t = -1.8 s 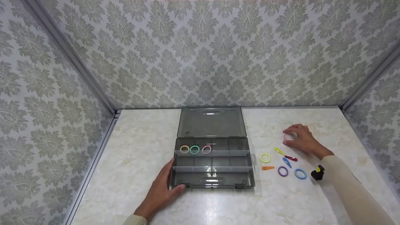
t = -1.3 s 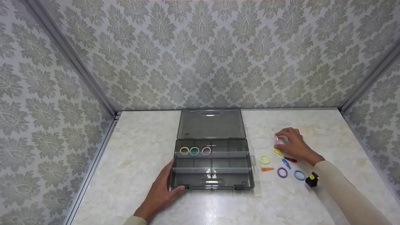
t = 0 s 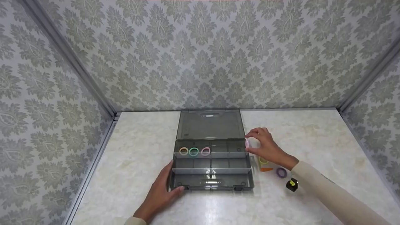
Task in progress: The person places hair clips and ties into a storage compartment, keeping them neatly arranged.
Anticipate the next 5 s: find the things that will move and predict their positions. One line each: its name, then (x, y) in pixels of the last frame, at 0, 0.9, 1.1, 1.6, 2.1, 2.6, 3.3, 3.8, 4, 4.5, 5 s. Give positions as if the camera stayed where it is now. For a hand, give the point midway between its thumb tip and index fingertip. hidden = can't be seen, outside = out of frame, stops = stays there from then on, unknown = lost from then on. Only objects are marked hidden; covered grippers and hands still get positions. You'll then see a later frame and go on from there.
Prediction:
pink hair clip: (247, 144) (228, 148) (224, 149) (216, 151) (209, 156) (203, 159) (194, 161) (190, 162) stops
right hand: (241, 143) (222, 147) (218, 148) (211, 149) (203, 156) (198, 158) (190, 160) (184, 161) stops

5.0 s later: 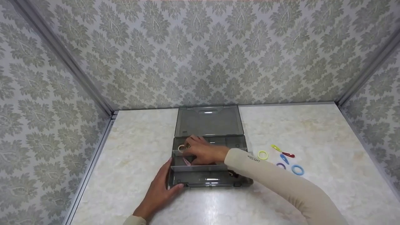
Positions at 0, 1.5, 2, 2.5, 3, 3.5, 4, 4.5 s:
right hand: (183, 159) (226, 146) (239, 142) (256, 143) (262, 152) (260, 153) stops

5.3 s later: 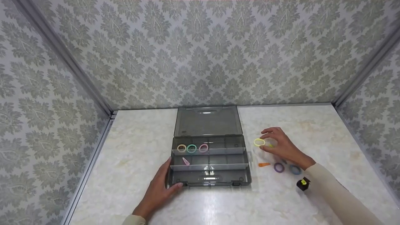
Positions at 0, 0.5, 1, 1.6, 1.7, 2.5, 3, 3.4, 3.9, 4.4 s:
yellow hair tie: (259, 142) (250, 140) (241, 138) (232, 140) (230, 140) (221, 143) (217, 144) (214, 147) stops
right hand: (256, 143) (247, 141) (238, 139) (229, 141) (227, 141) (219, 143) (214, 144) (212, 145) stops

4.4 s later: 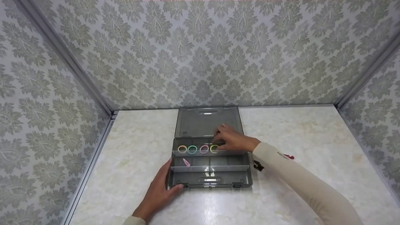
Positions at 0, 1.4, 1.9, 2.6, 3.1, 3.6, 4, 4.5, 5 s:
right hand: (211, 146) (235, 140) (250, 140) (264, 146) (269, 148) stops

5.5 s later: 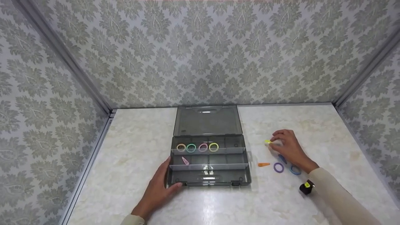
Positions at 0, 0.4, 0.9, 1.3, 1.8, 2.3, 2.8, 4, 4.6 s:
yellow hair clip: (269, 142) (262, 138) (251, 136) (241, 138) (232, 143) (227, 144) (219, 147) (202, 156) (205, 160)
right hand: (266, 142) (259, 138) (247, 136) (239, 139) (229, 143) (224, 144) (216, 147) (199, 154) (201, 152)

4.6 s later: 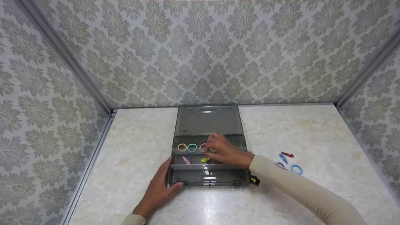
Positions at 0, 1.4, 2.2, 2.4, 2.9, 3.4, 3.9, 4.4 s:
right hand: (202, 152) (232, 145) (252, 146) (256, 150) (262, 159) (270, 164) (274, 166) (276, 166)

